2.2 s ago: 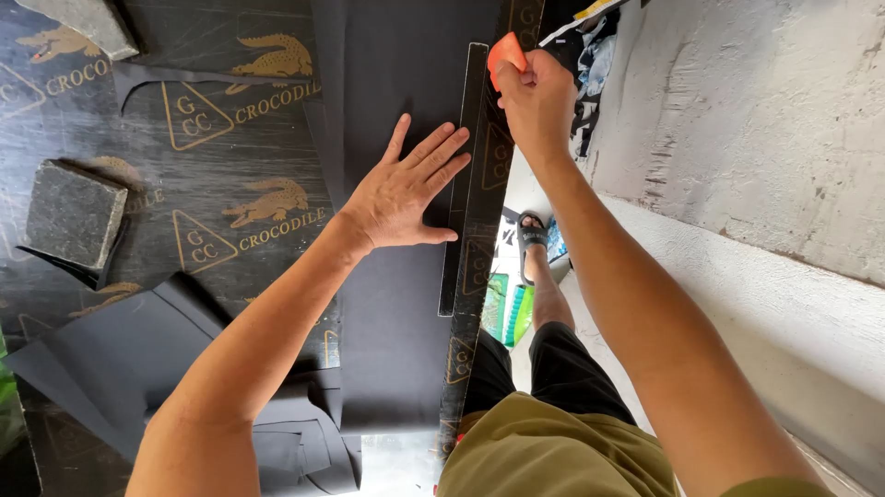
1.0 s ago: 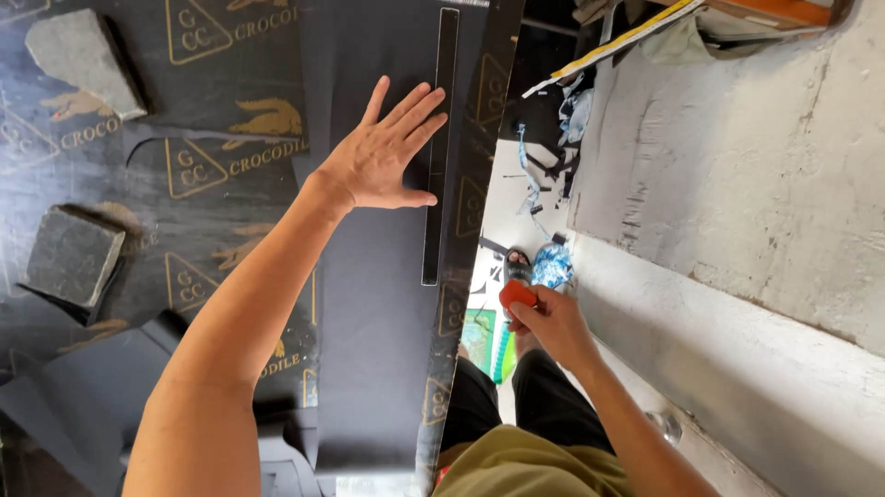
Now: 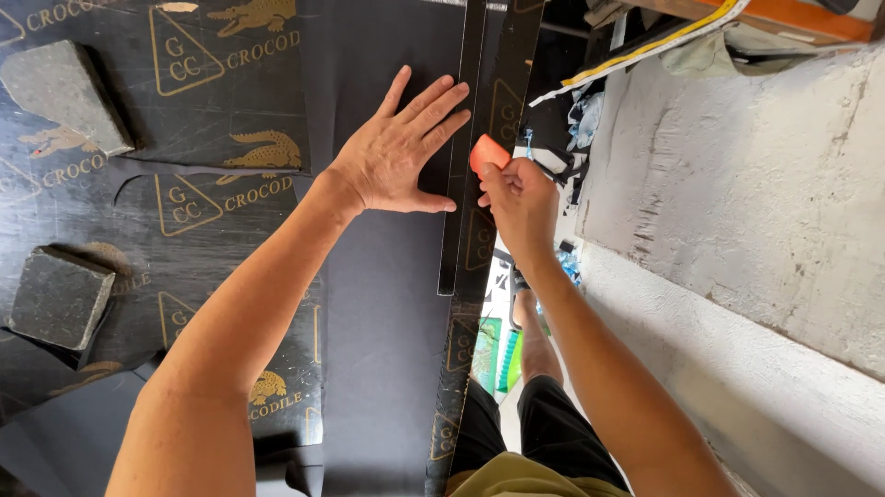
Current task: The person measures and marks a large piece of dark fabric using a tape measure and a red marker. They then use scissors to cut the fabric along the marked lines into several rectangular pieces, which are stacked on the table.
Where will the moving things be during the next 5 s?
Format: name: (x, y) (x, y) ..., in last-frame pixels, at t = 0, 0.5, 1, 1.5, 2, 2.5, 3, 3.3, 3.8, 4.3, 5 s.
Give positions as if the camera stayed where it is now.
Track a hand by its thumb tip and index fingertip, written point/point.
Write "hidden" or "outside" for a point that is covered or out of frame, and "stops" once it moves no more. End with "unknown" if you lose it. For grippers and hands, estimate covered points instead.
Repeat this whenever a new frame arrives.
long black ruler: (460, 145) (459, 145) (475, 187) outside outside stops
red tailor's chalk: (488, 155) (498, 29) (506, 266) outside outside stops
yellow and white tape measure: (643, 50) (643, 50) (643, 50) (643, 50) outside (722, 74) (584, 228) (580, 223) (535, 79) (475, 33) (505, 36)
left hand: (453, 207)/(468, 111) (454, 208)/(466, 109) (485, 244)/(478, 157) (375, 322)/(341, 342) (339, 408)/(313, 450) (683, 200)/(672, 218) (370, 373)/(369, 367) (385, 385)/(384, 380) (445, 90)/(472, 96) (499, 35)/(455, 31) (510, 31)/(464, 26)
right hand: (486, 167)/(489, 187) (500, 42)/(512, 68) (502, 268)/(503, 273) outside outside (691, 127)/(682, 131) outside/(812, 1) (784, 39)/(778, 18) (562, 91)/(553, 110) (535, 55)/(536, 72) (563, 59)/(561, 65)

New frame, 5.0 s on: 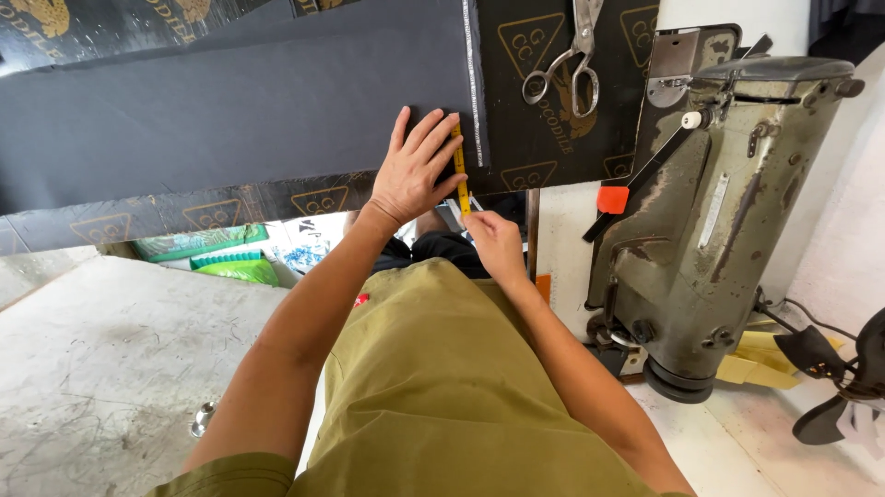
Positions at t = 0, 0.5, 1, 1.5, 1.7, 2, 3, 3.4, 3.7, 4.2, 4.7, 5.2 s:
red tailor's chalk: (613, 199) (613, 201) (618, 199) (538, 114) (492, 85) (458, 90) (460, 139) (460, 133) (452, 131) (390, 143) (366, 136) (333, 124)
yellow and white tape measure: (460, 173) (462, 162) (465, 160) (470, 163) (470, 165) (473, 163) (465, 159) (357, 169) (365, 168) (369, 170) stops
left hand: (471, 174)/(464, 137) (471, 168)/(462, 131) (467, 166)/(461, 129) (467, 167)/(459, 130) (464, 168)/(457, 130) (464, 168)/(456, 129) (451, 171)/(439, 136) (331, 189)/(314, 150) (322, 188)/(310, 149) stops
right hand: (465, 218)/(463, 218) (597, 210)/(640, 195) (605, 203)/(627, 198) (533, 125)/(534, 104) (489, 95)/(484, 83) (460, 98)/(456, 92) (458, 141)/(457, 132) (457, 136)/(458, 129) (450, 137)/(445, 124) (390, 151)/(382, 139) (365, 142)/(357, 132) (332, 130)/(324, 122)

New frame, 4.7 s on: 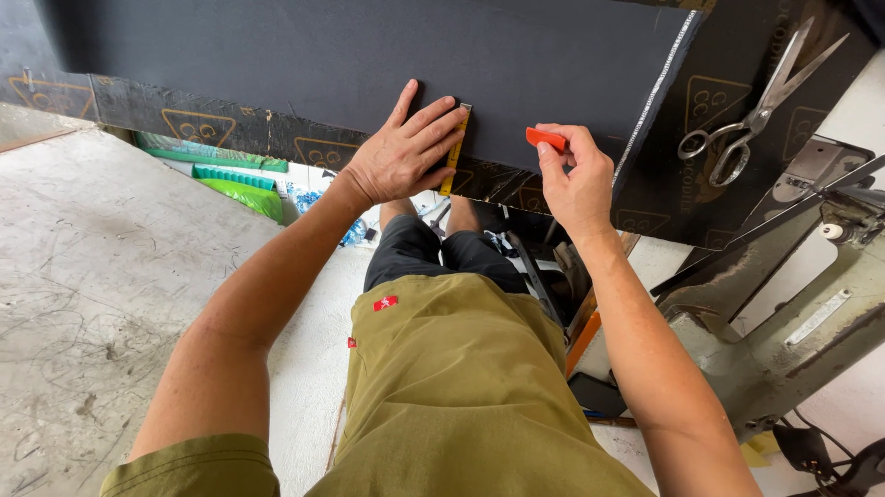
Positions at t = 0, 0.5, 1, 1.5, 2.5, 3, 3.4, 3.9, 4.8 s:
red tailor's chalk: (546, 138) (523, 115) (463, 95) (527, 143) (510, 120) (374, 62) (287, 50) (369, 115) (267, 76)
yellow and white tape measure: (455, 152) (455, 150) (453, 149) (449, 152) (297, 113) (292, 111) (295, 114) (280, 117) (149, 83)
left hand: (457, 167)/(466, 127) (456, 166)/(466, 127) (457, 165)/(463, 123) (455, 167)/(463, 129) (302, 133)/(303, 90) (298, 130)/(300, 86) (300, 132)/(300, 87) (287, 133)/(289, 89) (155, 103)/(154, 52)
right hand: (545, 145)/(540, 131) (523, 121)/(517, 110) (470, 94)/(466, 95) (530, 148)/(535, 139) (512, 128)/(513, 121) (374, 70)/(373, 64) (294, 50)/(299, 53) (371, 118)/(375, 108) (270, 83)/(269, 71)

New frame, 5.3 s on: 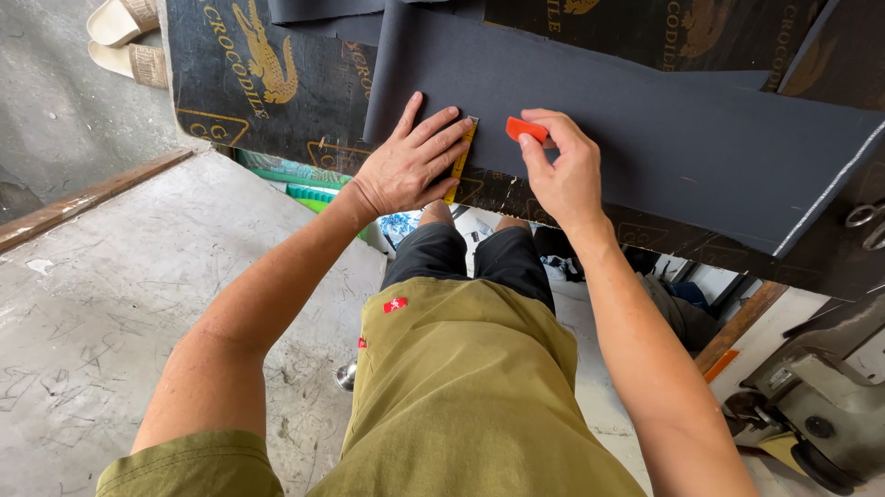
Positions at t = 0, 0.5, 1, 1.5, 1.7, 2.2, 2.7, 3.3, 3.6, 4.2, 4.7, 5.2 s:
red tailor's chalk: (526, 131) (476, 110) (597, 178) (684, 320) (696, 309) (728, 281) (759, 253) (735, 242) (720, 236) (566, 167) (534, 162) (502, 154)
yellow and white tape measure: (460, 160) (458, 159) (461, 165) (676, 218) (777, 246) (785, 218) (690, 199) (595, 170) (593, 169) (551, 157) (561, 162) (565, 163)
left hand: (459, 179)/(472, 140) (460, 179)/(468, 143) (468, 181)/(472, 147) (685, 206)/(693, 192) (811, 243)/(834, 226) (766, 215)/(756, 217) (625, 183)/(609, 186) (409, 120)/(390, 124) stops
right hand: (526, 136)/(521, 121) (479, 112)/(476, 107) (600, 185)/(600, 181) (698, 321)/(698, 314) (727, 304)/(716, 307) (776, 258)/(807, 235) (760, 251)/(794, 218) (763, 253)/(798, 224) (747, 232)/(746, 226) (561, 166)/(573, 163) (528, 163)/(540, 160) (495, 155)/(508, 149)

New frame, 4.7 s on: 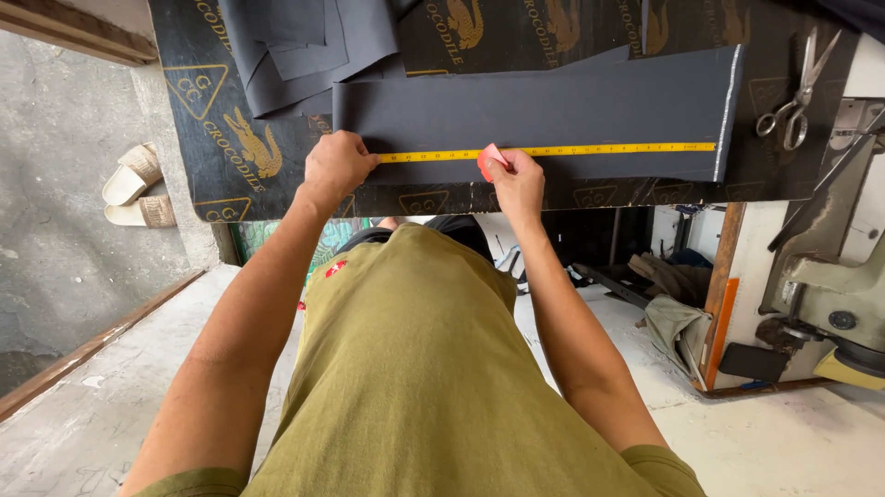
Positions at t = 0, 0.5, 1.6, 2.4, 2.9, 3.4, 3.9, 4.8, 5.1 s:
long black ruler: (827, 179) (827, 179) (827, 179) (827, 179) (827, 179) (827, 179) (827, 179) (831, 209) (785, 197)
red tailor's chalk: (491, 162) (464, 163) (446, 217) (822, 356) (823, 326) (802, 353) (753, 350) hidden hidden
yellow and white tape measure: (512, 152) (514, 152) (548, 137) (731, 263) (750, 282) (782, 302) (736, 304) (715, 269) (715, 269)
left hand: (376, 161)/(367, 168) (380, 160)/(369, 165) (435, 126)/(419, 127) (669, 228)/(656, 229) (805, 260)/(791, 265) (801, 255)/(789, 257) (704, 332)/(716, 317) (379, 111)/(333, 98) (406, 97)/(351, 93)
right hand: (486, 163)/(495, 158) (458, 165)/(467, 159) (444, 221)/(447, 216) (810, 359)/(812, 358) (832, 326)/(817, 327) (808, 354)/(803, 355) (759, 346)/(762, 351) (772, 237)/(779, 240) (735, 272)/(742, 275)

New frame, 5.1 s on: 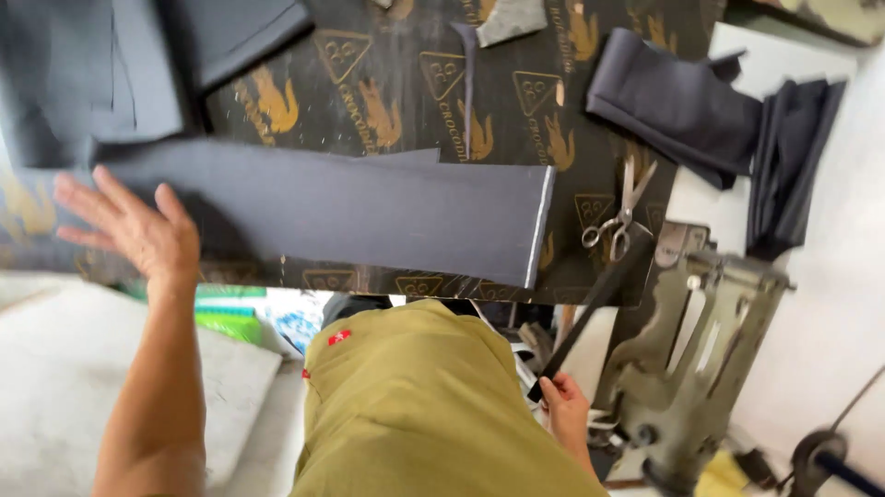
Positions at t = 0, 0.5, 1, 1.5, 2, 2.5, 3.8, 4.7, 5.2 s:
long black ruler: (588, 315) (417, 247) (425, 248) (432, 247) (433, 249) (430, 250) (428, 245) (389, 244) (309, 238)
red tailor's chalk: hidden (510, 256) (534, 235) (529, 219) (397, 232) (387, 233) (564, 257) (398, 233) (394, 238)
left hand: (159, 182)/(98, 170) (428, 259)/(379, 249) (476, 251)/(411, 241) (480, 250)/(416, 239) (485, 256)/(411, 246) (486, 257)/(411, 246) (484, 253)/(408, 243) (443, 251)/(366, 242) (370, 243)/(284, 231)
right hand: (544, 379)/(550, 384) (504, 273)/(498, 258) (522, 231)/(511, 232) (525, 217)/(518, 213) (399, 234)/(398, 233) (390, 234)/(393, 233) (572, 250)/(583, 250) (397, 237)/(399, 232) (392, 243)/(392, 239)

